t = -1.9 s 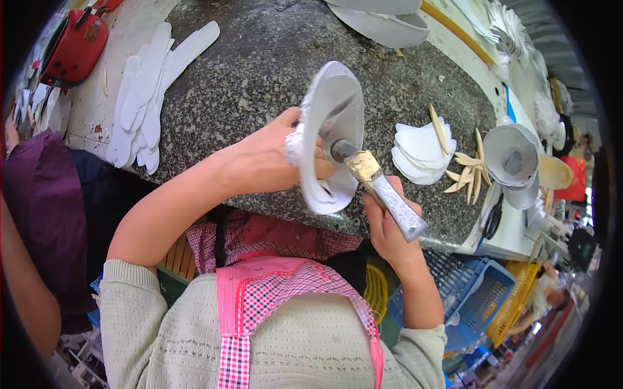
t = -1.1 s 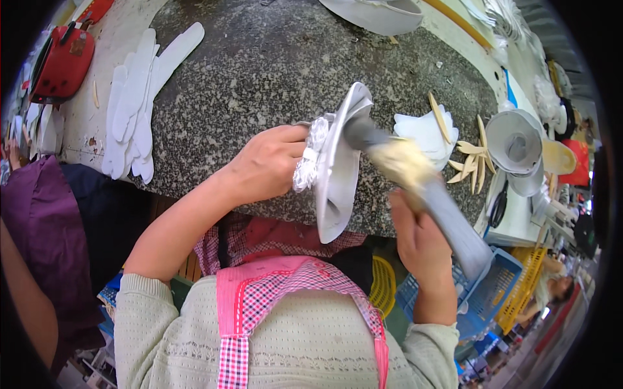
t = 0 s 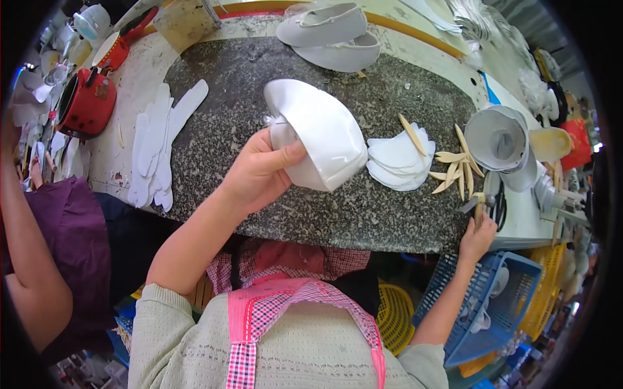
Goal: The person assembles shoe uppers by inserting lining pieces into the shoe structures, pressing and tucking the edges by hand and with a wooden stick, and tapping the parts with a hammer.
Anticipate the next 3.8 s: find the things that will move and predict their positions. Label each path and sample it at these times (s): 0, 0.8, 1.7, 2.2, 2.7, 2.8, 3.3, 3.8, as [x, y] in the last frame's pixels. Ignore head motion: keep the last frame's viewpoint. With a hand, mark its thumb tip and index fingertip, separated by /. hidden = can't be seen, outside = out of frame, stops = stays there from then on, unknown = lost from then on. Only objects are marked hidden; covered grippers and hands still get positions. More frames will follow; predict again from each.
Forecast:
white shoe upper with silver bow: [316, 134] [266, 133] [263, 152] [259, 172] [271, 170] [271, 169] [272, 162] [268, 160]
thin beige strip: [413, 135] [413, 135] [293, 174] [288, 181] [293, 172] [292, 169] [294, 171] [287, 168]
left hand: [302, 143]/[319, 124] [272, 179]/[282, 175] [265, 191]/[263, 181] [254, 187]/[263, 170] [266, 207]/[274, 169] [266, 207]/[274, 169] [267, 200]/[261, 184] [266, 199]/[263, 182]
right hand: [474, 217]/[484, 213] [390, 160]/[397, 143] [310, 165]/[303, 158] [290, 168]/[286, 162] [299, 155]/[294, 151] [299, 154]/[294, 149] [300, 151]/[296, 148] [294, 153]/[288, 146]

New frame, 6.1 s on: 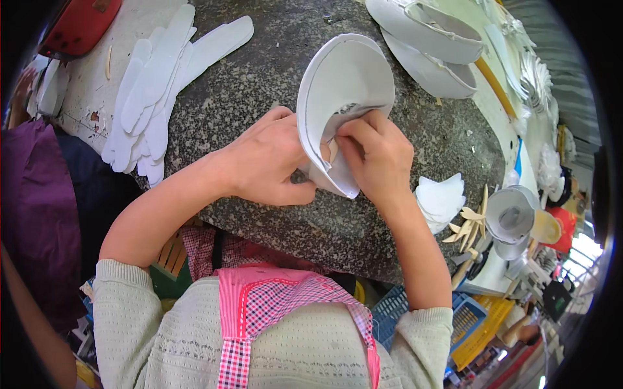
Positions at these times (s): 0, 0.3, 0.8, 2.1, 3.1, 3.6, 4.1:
white shoe upper with silver bow: [343, 109] [342, 121] [442, 150] [396, 211] [379, 203] [387, 231] [374, 222]
left hand: [306, 188]/[321, 170] [293, 180]/[316, 174] [345, 194]/[356, 183] [363, 267]/[372, 237] [320, 228]/[329, 222] [335, 244]/[331, 234] [354, 250]/[340, 229]
right hand: [346, 140]/[350, 132] [348, 160]/[347, 141] [358, 235]/[371, 202] [414, 240]/[408, 185] [368, 226]/[370, 202] [397, 240]/[399, 215] [403, 208]/[393, 194]

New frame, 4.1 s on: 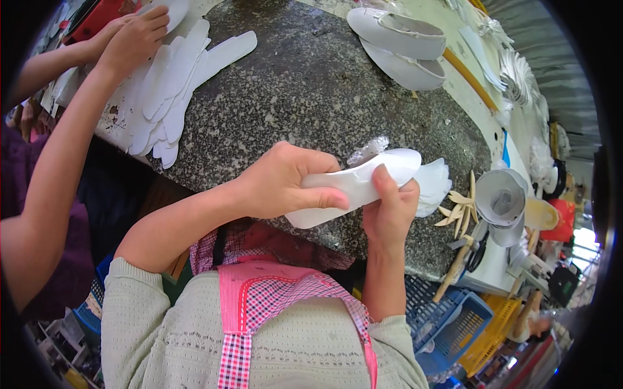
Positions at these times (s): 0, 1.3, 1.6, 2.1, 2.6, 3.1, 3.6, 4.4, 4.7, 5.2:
white shoe upper with silver bow: [358, 183] [379, 148] [342, 173] [350, 141] [356, 165] [363, 167] [372, 182] [390, 171] [379, 162] [369, 156]
left hand: [342, 206]/[329, 193] [302, 184]/[311, 168] [280, 195]/[296, 177] [309, 178]/[305, 161] [293, 182]/[302, 176] [298, 192]/[321, 176] [317, 196]/[330, 175] [328, 197]/[343, 194] [324, 187]/[338, 176] [320, 190]/[339, 178]
right hand: [382, 168]/[373, 159] [336, 191]/[338, 170] [342, 200]/[341, 180] [332, 175]/[338, 174] [328, 188]/[333, 174] [333, 211]/[330, 185] [345, 225]/[344, 209] [401, 234]/[412, 213] [370, 214]/[370, 187] [364, 205]/[365, 184]

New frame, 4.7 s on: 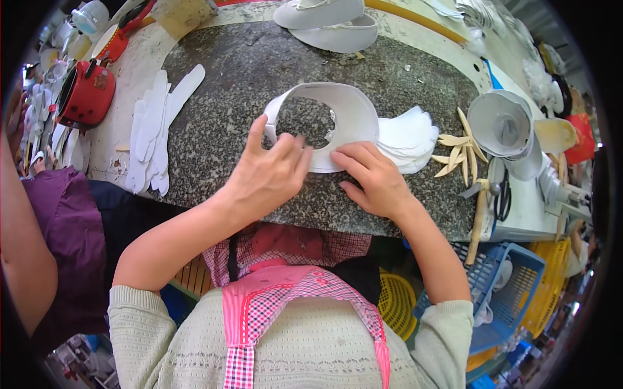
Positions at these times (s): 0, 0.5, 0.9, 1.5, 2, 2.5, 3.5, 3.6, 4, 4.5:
white shoe upper with silver bow: [329, 126] [325, 128] [330, 129] [326, 159] [317, 154] [474, 116] [492, 97] stops
white shoe upper, lining side out: [318, 13] [318, 13] [318, 13] [318, 13] [318, 13] [318, 13] outside outside [61, 100] [286, 105]
white shoe upper, lining side out: [337, 37] [337, 37] [337, 37] [337, 37] [337, 37] [337, 37] [336, 20] [327, 17] [389, 61] [355, 65]
left hand: [292, 170]/[303, 156] [295, 175]/[309, 159] [307, 170]/[317, 152] [284, 126]/[302, 110] [320, 134]/[301, 115] [315, 37]/[313, 21] outside outside [39, 128]/[47, 102] [290, 78]/[295, 82]
right hand: [353, 184]/[338, 156] [347, 178]/[335, 156] [379, 168]/[372, 142] [397, 93]/[359, 94] [324, 129]/[327, 128] [497, 151]/[493, 144] [356, 47]/[358, 37] [364, 39]/[366, 30] [419, 74]/[417, 70] [404, 61]/[382, 44]

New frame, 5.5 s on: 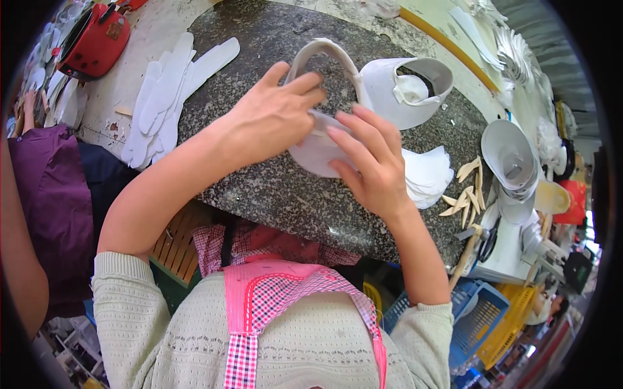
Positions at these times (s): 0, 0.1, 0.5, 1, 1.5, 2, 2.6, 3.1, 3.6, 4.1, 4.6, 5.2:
white shoe upper, lining side out: [321, 112] [331, 127] [325, 122] stops
white crescent lining piece: [426, 170] [426, 170] [426, 170] [426, 170] [426, 170] [426, 170] [426, 170] [412, 176] [510, 203] [332, 205] [321, 157] [317, 154]
left hand: [295, 136]/[305, 120] [296, 131]/[312, 116] [305, 173]/[322, 157] [324, 166]/[341, 153] [306, 149]/[312, 141] [237, 252]/[239, 248] [237, 250]/[239, 240] [377, 191]/[396, 173] [387, 191]/[403, 162] [309, 201]/[307, 183] [298, 156]/[290, 142] [297, 152]/[279, 127]
right hand: [342, 161]/[342, 134] [352, 164]/[352, 145] [339, 177]/[338, 163] [336, 177]/[338, 164] [332, 173]/[333, 164] [338, 175]/[338, 163] [398, 167]/[409, 151] [406, 171]/[405, 172] [525, 224]/[523, 222] [366, 205]/[370, 203] [351, 161]/[358, 163] [345, 158]/[356, 160]

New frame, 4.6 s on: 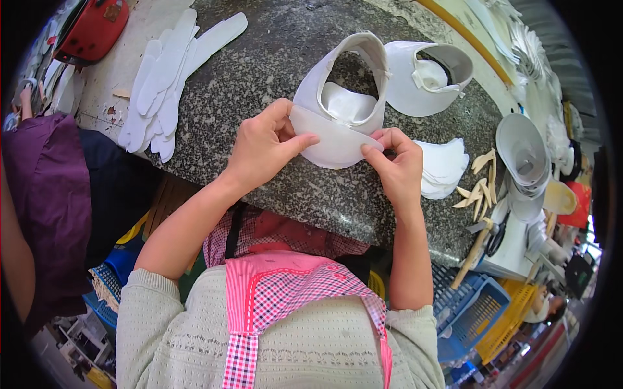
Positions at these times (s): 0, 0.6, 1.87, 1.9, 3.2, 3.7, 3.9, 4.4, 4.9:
white shoe upper, lining side out: [342, 100] [337, 100] [352, 162] [340, 173] [397, 155] [389, 125] [392, 125] [353, 130] [349, 128]
white crescent lining piece: [334, 140] [329, 137] [371, 237] [362, 244] hidden hidden hidden hidden hidden
left hand: [308, 139]/[300, 124] [307, 135]/[288, 108] [269, 138]/[308, 76] [241, 118]/[316, 99] [371, 177]/[380, 153] [323, 59]/[337, 73] [321, 41]/[335, 58] [321, 180]/[326, 144] [315, 136]/[315, 134]
right hand: [365, 145]/[373, 149] [358, 143]/[370, 145] [398, 179]/[396, 146] [390, 188]/[387, 155] [404, 174]/[390, 126] [405, 161]/[405, 132] [439, 174]/[425, 131] [331, 185]/[337, 161] [324, 179]/[326, 163]

